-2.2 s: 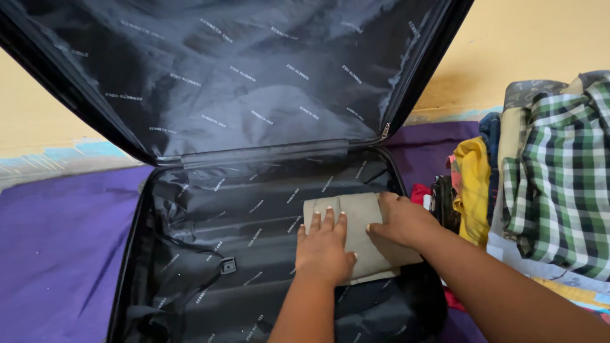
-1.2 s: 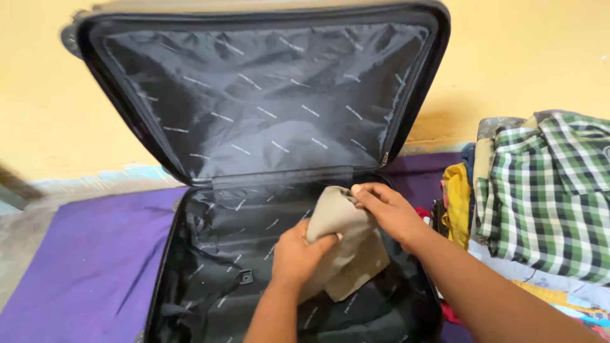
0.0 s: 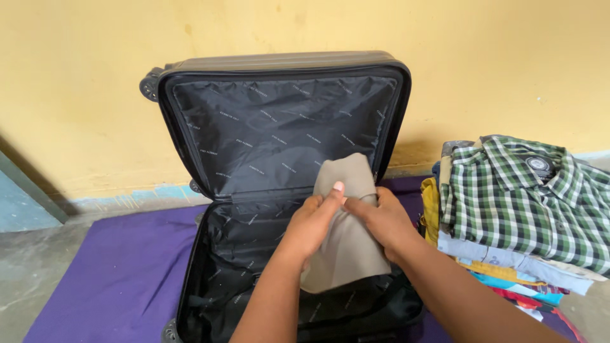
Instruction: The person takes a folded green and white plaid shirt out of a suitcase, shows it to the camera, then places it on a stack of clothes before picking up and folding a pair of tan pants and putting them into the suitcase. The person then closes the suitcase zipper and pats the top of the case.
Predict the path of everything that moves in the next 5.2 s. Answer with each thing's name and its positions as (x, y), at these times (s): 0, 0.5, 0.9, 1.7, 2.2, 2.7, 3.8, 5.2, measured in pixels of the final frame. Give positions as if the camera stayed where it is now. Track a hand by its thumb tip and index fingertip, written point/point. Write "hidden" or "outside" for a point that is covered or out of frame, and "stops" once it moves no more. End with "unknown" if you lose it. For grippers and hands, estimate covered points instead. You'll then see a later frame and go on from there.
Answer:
tan pants: (345, 227) (335, 212) (346, 227) (349, 242) (358, 234) (350, 239) (361, 223) (358, 238)
left hand: (341, 187)/(324, 199) (318, 183)/(329, 189) (328, 189)/(312, 195) (334, 217)/(332, 197) (340, 202)/(328, 196) (358, 234)/(347, 198) (355, 227)/(329, 175) (335, 201)/(348, 206)
right hand: (347, 201)/(357, 197) (360, 201)/(366, 194) (363, 198)/(364, 193) (360, 209)/(360, 202) (372, 190)/(361, 196) (364, 176)/(349, 191) (387, 168)/(376, 164) (380, 180)/(406, 153)

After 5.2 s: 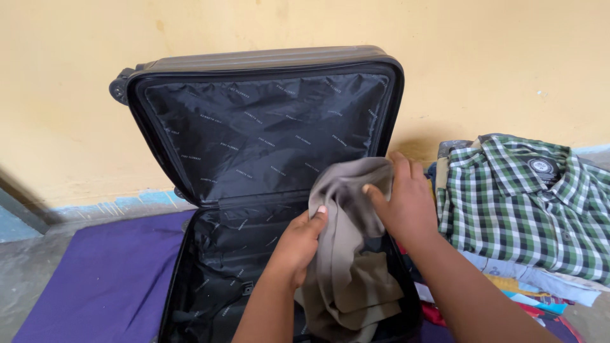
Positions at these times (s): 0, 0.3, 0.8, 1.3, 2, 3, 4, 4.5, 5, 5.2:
tan pants: (347, 246) (344, 269) (341, 266) (341, 253) (325, 239) (333, 239) (341, 213) (345, 204) (352, 216) (352, 211)
left hand: (322, 208)/(337, 212) (319, 208)/(334, 211) (322, 201)/(329, 201) (296, 186)/(310, 186) (234, 177)/(249, 176) (268, 197)/(268, 198) (260, 174)/(255, 161) (278, 189)/(245, 152) (277, 176)/(257, 144) (279, 176)/(253, 148)
right hand: (369, 185)/(395, 156) (328, 213)/(338, 208) (339, 227)/(338, 205) (375, 210)/(370, 209) (379, 206)/(368, 182) (404, 159)/(402, 158) (410, 144)/(407, 120) (406, 144)/(419, 100) (408, 163)/(401, 154) (410, 142)/(405, 138)

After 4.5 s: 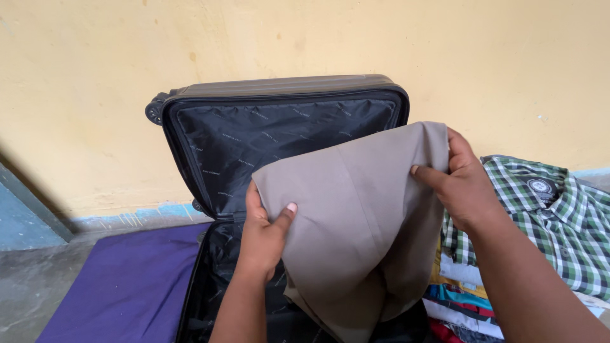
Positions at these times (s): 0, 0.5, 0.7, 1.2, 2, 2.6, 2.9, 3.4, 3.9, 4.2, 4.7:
tan pants: (356, 223) (363, 235) (363, 230) (368, 226) (366, 230) (362, 248) (358, 249) (365, 251) (364, 279) (363, 285) (372, 279)
left hand: (294, 207)/(265, 172) (294, 195)/(277, 166) (296, 195)/(272, 170) (323, 216)/(289, 198) (290, 204)/(300, 204) (274, 197)/(301, 196) (273, 211)/(296, 219) (315, 256)/(317, 255) (293, 242)/(280, 226) (289, 247)/(296, 242) (321, 306)/(308, 258)
right hand: (413, 169)/(425, 129) (415, 186)/(409, 177) (416, 167)/(412, 162) (423, 153)/(423, 145) (415, 163)/(412, 159) (405, 226)/(393, 226) (404, 200)/(399, 188) (408, 177)/(407, 171) (405, 216)/(420, 207) (401, 236)/(410, 208) (409, 211)/(408, 192)

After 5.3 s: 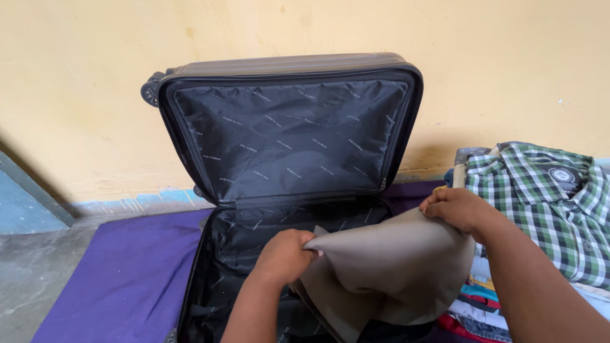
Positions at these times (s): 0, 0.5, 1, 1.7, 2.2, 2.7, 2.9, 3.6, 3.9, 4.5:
tan pants: (385, 271) (388, 276) (367, 268) (348, 256) (339, 205) (328, 130) (334, 164) (338, 218) (336, 242) (339, 255)
left hand: (318, 253)/(317, 248) (331, 244)/(334, 237) (315, 238)/(308, 225) (283, 209)/(281, 208) (278, 148)/(268, 149) (238, 36)/(236, 44) (245, 109)/(251, 115) (255, 175)/(259, 185) (264, 183)/(268, 190) (268, 212)/(269, 220)
right hand: (428, 212)/(424, 213) (387, 233)/(386, 215) (404, 228)/(399, 218) (399, 236)/(398, 227) (405, 137)/(399, 120) (427, 18)/(428, 12) (417, 79)/(414, 75) (413, 158)/(409, 152) (397, 207)/(392, 201) (394, 227)/(391, 225)

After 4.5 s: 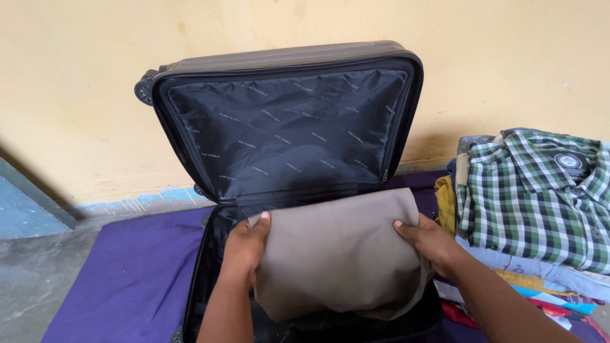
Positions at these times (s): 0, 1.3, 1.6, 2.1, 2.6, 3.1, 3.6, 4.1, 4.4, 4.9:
tan pants: (339, 253) (348, 295) (348, 291) (343, 292) (336, 285) (334, 284) (332, 273) (329, 258) stops
left hand: (266, 213)/(267, 221) (288, 305)/(269, 276) (298, 294)/(275, 270) (325, 327)/(302, 297) outside/(327, 304) (335, 332)/(330, 313) (329, 305)/(332, 285) (331, 277)/(340, 270) (324, 264)/(329, 261) (315, 265)/(316, 257)
right hand: (395, 222)/(392, 220) (417, 308)/(399, 279) (415, 292)/(401, 262) (406, 302)/(399, 267) outside/(358, 302) (372, 341)/(366, 311) (371, 298)/(359, 287) (363, 275)/(352, 262) (379, 271)/(369, 236) (393, 222)/(387, 218)

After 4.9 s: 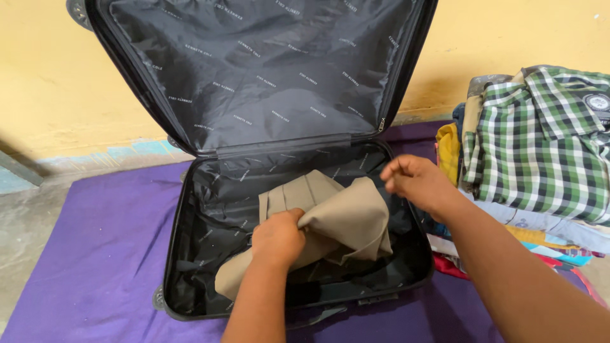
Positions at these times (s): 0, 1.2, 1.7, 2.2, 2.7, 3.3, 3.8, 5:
tan pants: (322, 223) (316, 212) (303, 203) (341, 227) (353, 239) (339, 238) (332, 212) (324, 186)
left hand: (302, 228)/(303, 220) (279, 198)/(302, 197) (283, 188)/(286, 180) (334, 227)/(340, 212) (332, 235)/(353, 213) (311, 215)/(320, 182) (293, 223)/(290, 200) (265, 165)/(256, 146)
right hand: (388, 181)/(382, 177) (346, 227)/(316, 198) (307, 273)/(292, 231) (359, 200)/(374, 119) (371, 200)/(357, 131) (357, 202)/(340, 167) (356, 156)/(357, 130) (373, 149)/(374, 133)

